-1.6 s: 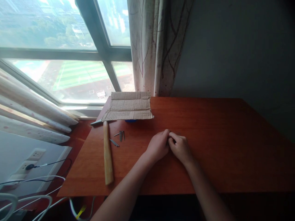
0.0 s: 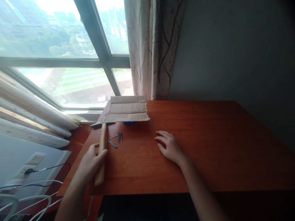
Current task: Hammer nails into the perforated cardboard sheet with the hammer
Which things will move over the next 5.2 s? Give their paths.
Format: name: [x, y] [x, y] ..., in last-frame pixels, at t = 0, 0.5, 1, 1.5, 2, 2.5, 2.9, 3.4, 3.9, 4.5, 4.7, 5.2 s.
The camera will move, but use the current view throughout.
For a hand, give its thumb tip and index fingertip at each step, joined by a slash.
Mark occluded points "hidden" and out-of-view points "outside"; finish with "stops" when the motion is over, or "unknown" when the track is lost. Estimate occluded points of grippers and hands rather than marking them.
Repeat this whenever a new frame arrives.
wooden-handled hammer: [102, 149] [87, 144] [154, 141] [198, 143] [196, 138] [194, 136] stops
perforated cardboard sheet: [127, 109] [127, 109] [127, 109] [127, 109] [127, 109] [127, 109] [127, 109] [127, 109] [127, 109] [148, 126] [155, 132] [159, 126]
left hand: [109, 148]/[104, 147] [105, 145]/[100, 144] [158, 162]/[157, 145] [163, 142]/[164, 141] [160, 142]/[163, 142] [159, 142]/[163, 141] [159, 142]/[163, 141] [149, 135]/[153, 133] [118, 108]/[111, 101] [139, 126]/[135, 114] [142, 131]/[140, 121] unknown
right hand: [160, 144]/[154, 140] [160, 143]/[154, 140] [160, 138]/[158, 132] [187, 126]/[186, 128] [186, 123]/[186, 126] [185, 122]/[186, 125] [186, 124]/[186, 125] [186, 124]/[185, 118] [167, 137]/[163, 133] [175, 134]/[171, 131] [176, 141]/[176, 132] [180, 132]/[181, 124]

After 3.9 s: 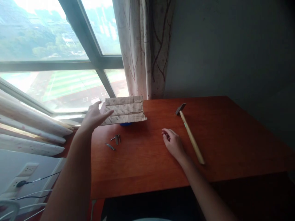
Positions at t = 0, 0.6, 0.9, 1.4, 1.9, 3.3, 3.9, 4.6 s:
perforated cardboard sheet: [124, 110] [145, 126] [153, 131] [156, 125] [156, 124] [154, 124] [155, 124] [157, 125]
left hand: [114, 110]/[107, 103] [136, 126]/[131, 115] [140, 131]/[137, 122] unknown
right hand: [165, 136]/[160, 132] [172, 131]/[168, 129] [174, 138]/[174, 130] [177, 130]/[177, 122] [177, 131]/[178, 123] [164, 141]/[157, 139] [165, 143]/[157, 139] [161, 144]/[155, 140]

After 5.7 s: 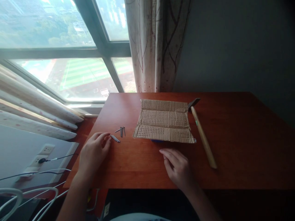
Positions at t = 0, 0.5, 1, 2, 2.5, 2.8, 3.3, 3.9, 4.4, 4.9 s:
left hand: [111, 139]/[110, 136] [112, 136]/[111, 135] [110, 136]/[110, 136] [110, 140]/[114, 135] [115, 142]/[120, 137] [116, 141]/[119, 140] [127, 137]/[126, 139] [123, 134]/[124, 131] [126, 134]/[125, 129] [123, 128]/[125, 130]

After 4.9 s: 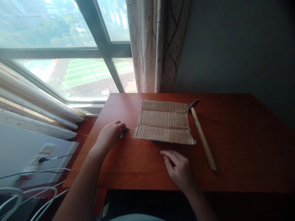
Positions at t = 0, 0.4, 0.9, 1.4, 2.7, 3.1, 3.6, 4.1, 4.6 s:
bunch of metal nails: [124, 133] [125, 134] [124, 135] [125, 135] [123, 126] [123, 129] [122, 131] stops
left hand: [123, 128]/[125, 130] [122, 130]/[123, 130] [122, 130]/[124, 129] [125, 133]/[125, 128] [132, 128]/[129, 121] [128, 127]/[126, 122] [128, 124]/[126, 119] [124, 133]/[123, 125] [122, 134]/[122, 129]

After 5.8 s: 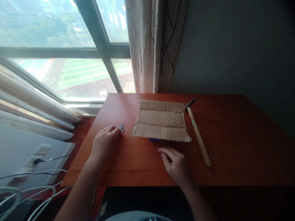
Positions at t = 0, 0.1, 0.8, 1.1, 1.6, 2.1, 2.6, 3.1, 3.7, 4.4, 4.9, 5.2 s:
single metal nail: hidden hidden hidden [117, 131] [118, 125] [158, 125] [160, 128] [161, 129] stops
left hand: [119, 133]/[119, 133] [119, 133]/[119, 133] [119, 132]/[119, 133] [120, 133]/[119, 135] [120, 131]/[118, 127] [157, 128]/[158, 127] [159, 129]/[160, 129] [159, 130]/[161, 130] stops
right hand: [165, 154]/[157, 151] [165, 154]/[157, 151] [165, 154]/[158, 151] [165, 154]/[158, 151] [190, 150]/[185, 145] [188, 114]/[187, 114] [185, 114]/[184, 115] stops

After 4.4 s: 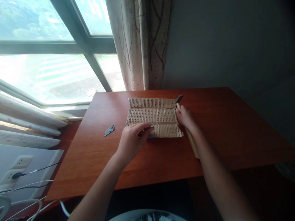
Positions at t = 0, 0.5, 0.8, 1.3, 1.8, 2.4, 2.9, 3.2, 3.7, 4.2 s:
wooden-handled hammer: [186, 126] [186, 127] [187, 127] [202, 119] [197, 123] [190, 128] [187, 131] [187, 131] [189, 130] [189, 129]
left hand: [151, 129]/[152, 129] [151, 130]/[153, 130] [150, 130]/[154, 130] [150, 130]/[154, 131] [150, 130]/[154, 130] [151, 131]/[154, 131] [151, 131]/[153, 131] [149, 132]/[152, 128] [147, 139]/[153, 136] [147, 138]/[153, 135]
right hand: [177, 109]/[176, 110] [177, 109]/[176, 111] [177, 109]/[176, 111] [192, 110]/[195, 121] unknown

